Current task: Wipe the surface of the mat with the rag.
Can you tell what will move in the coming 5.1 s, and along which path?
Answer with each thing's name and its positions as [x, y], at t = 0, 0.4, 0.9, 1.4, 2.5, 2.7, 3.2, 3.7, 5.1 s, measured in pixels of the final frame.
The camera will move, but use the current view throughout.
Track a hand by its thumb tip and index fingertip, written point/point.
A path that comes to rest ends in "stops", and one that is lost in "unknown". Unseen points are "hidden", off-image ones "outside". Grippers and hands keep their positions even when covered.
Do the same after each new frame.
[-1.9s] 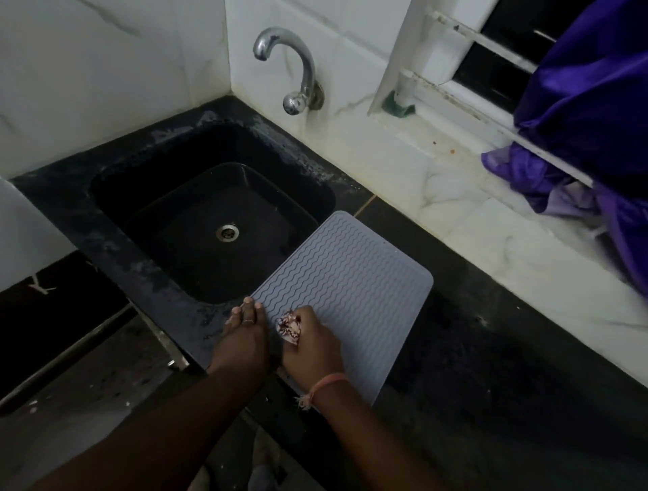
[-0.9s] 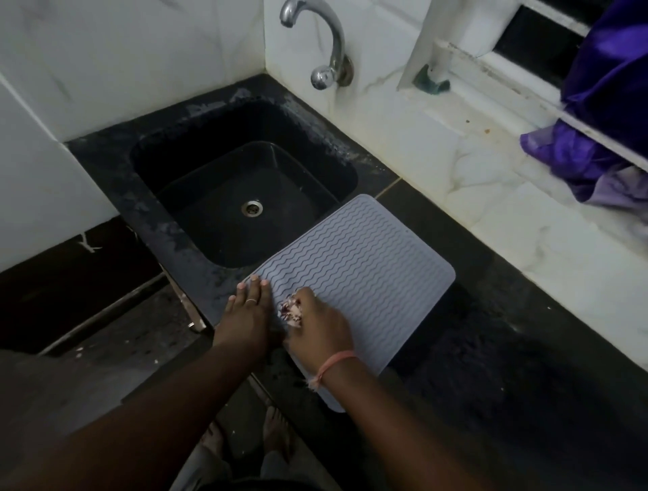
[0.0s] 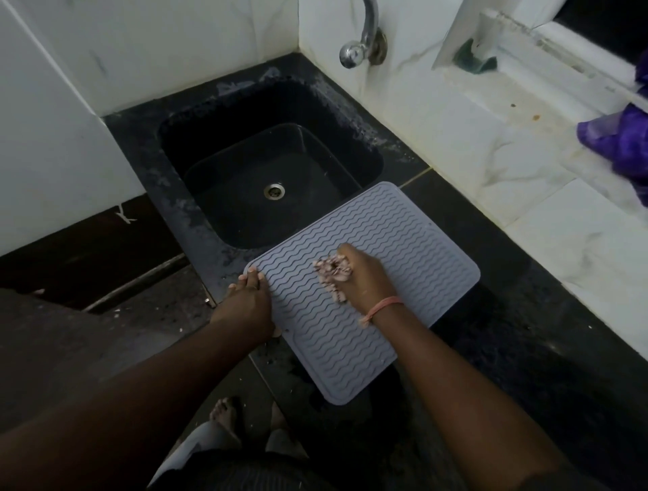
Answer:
checkered cloth rag: [334, 272] [368, 251] [333, 312] [407, 242] [408, 222] [360, 254] [403, 226] [402, 234] [307, 313]
left hand: [276, 328]/[259, 268] [309, 330]/[263, 266] [315, 349]/[290, 262] [318, 348]/[288, 261] [328, 327]/[313, 243] [328, 327]/[319, 240] [325, 327]/[323, 241] [327, 327]/[323, 240] [307, 332]/[296, 259]
right hand: [330, 274]/[338, 269] [365, 253]/[370, 249] [348, 326]/[328, 301] [409, 249]/[405, 236] [415, 225]/[416, 214] [355, 256]/[352, 237] [404, 223]/[403, 211] [404, 242]/[407, 227] [296, 318]/[308, 305]

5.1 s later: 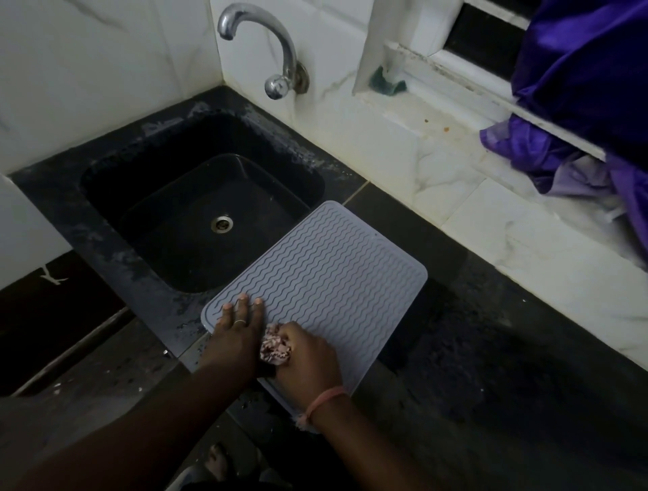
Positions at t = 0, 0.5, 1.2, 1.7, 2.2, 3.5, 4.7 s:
checkered cloth rag: [275, 346] [280, 341] [379, 236] [289, 330] [293, 337] [305, 314] [274, 366]
left hand: [278, 364]/[255, 292] [264, 372]/[255, 296] [285, 376]/[253, 295] [283, 380]/[252, 293] [284, 381]/[250, 295] [277, 380]/[239, 306] [252, 392]/[259, 339]
right hand: [264, 354]/[274, 338] [275, 344]/[283, 342] [384, 236]/[385, 235] [291, 332]/[292, 316] [299, 339]/[291, 329] [314, 318]/[310, 309] [264, 383]/[269, 373]

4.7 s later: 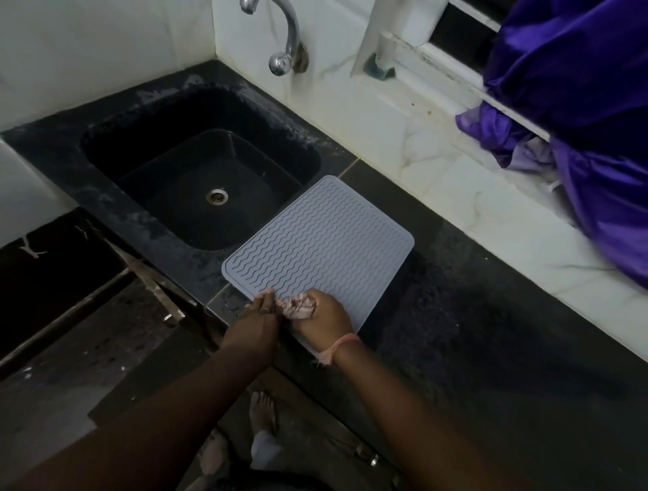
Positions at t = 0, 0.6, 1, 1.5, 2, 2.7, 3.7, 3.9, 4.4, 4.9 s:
checkered cloth rag: [298, 306] [320, 287] [309, 313] [317, 300] [372, 232] [314, 301] [354, 270] [352, 271] [369, 240] [383, 221]
left hand: [276, 331]/[279, 288] [302, 338]/[300, 286] [296, 328]/[292, 277] [291, 331]/[272, 268] [292, 324]/[272, 262] [294, 327]/[282, 268] [313, 309]/[305, 260] [310, 309]/[310, 262] [331, 264]/[332, 239] [365, 223]/[379, 204]
right hand: [290, 319]/[293, 312] [323, 290]/[321, 277] [304, 321]/[309, 311] [318, 300]/[314, 291] [380, 233]/[376, 222] [315, 304]/[319, 300] [334, 298]/[348, 275] [328, 294]/[356, 254] [362, 248]/[369, 234] [376, 222]/[387, 219]

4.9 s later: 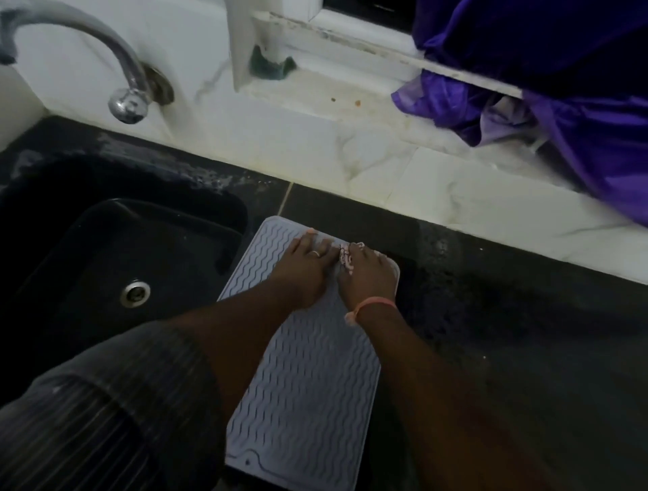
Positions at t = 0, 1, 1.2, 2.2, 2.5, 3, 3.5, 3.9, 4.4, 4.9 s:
checkered cloth rag: [350, 258] [335, 294] [325, 332] [304, 354] [322, 333] [314, 325] [345, 333] [337, 331] [323, 258] [308, 313]
left hand: [330, 273]/[337, 241] [328, 263]/[331, 240] [325, 262]/[331, 239] [311, 270]/[316, 239] [311, 271]/[316, 239] [312, 265]/[322, 241] [305, 260]/[317, 244] [272, 286]/[288, 271] [283, 290]/[289, 263] [289, 292]/[291, 262]
right hand: [342, 267]/[353, 251] [333, 301]/[334, 286] [323, 344]/[321, 331] [305, 380]/[304, 349] [313, 330]/[311, 348] [309, 338]/[313, 317] [351, 327]/[345, 306] [322, 352]/[353, 302] [320, 274]/[323, 242] [308, 340]/[300, 303]

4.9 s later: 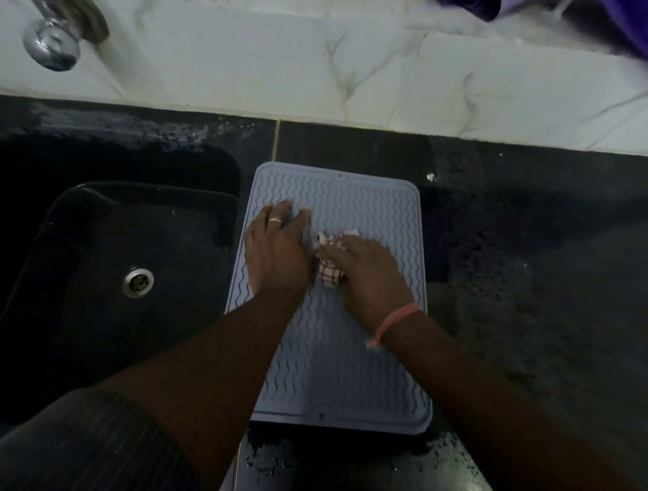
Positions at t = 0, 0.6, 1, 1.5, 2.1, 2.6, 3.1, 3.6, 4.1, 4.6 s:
checkered cloth rag: [333, 259] [348, 252] [315, 270] [367, 307] [384, 204] [377, 350] [391, 191] [386, 277] [408, 375] [432, 163]
left hand: [307, 242]/[301, 208] [299, 241]/[299, 207] [288, 237]/[292, 208] [291, 244]/[299, 207] [363, 271]/[360, 192] [362, 273]/[360, 192] [365, 262]/[358, 188] [365, 260]/[356, 186] [369, 260]/[356, 196] [370, 373]/[336, 279]
right hand: [340, 287]/[322, 250] [356, 261]/[340, 236] [317, 293]/[312, 263] [370, 302]/[352, 303] [391, 224]/[381, 200] [387, 383]/[372, 346] [397, 200]/[395, 179] [399, 292]/[389, 273] [406, 363]/[397, 361] [427, 180]/[451, 162]

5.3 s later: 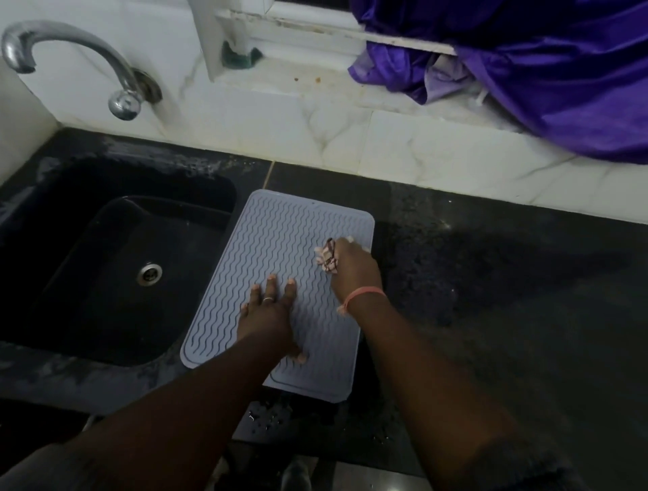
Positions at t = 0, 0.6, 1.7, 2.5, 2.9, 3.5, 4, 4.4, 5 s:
checkered cloth rag: [330, 255] [312, 340] [296, 345] [343, 198] [304, 324] [299, 323] [332, 240] [303, 281] [332, 201]
left hand: [301, 355]/[289, 276] [303, 351]/[287, 282] [283, 375]/[272, 304] [283, 377]/[277, 299] [282, 365]/[253, 294] [293, 368]/[250, 297] [292, 371]/[251, 298] [306, 343]/[273, 262] [303, 344]/[274, 263]
right hand: [339, 269]/[337, 255] [315, 350]/[321, 338] [297, 352]/[295, 341] [338, 206]/[344, 197] [301, 334]/[303, 299] [299, 334]/[291, 330] [327, 234]/[327, 227] [299, 308]/[289, 294] [335, 209]/[328, 201]

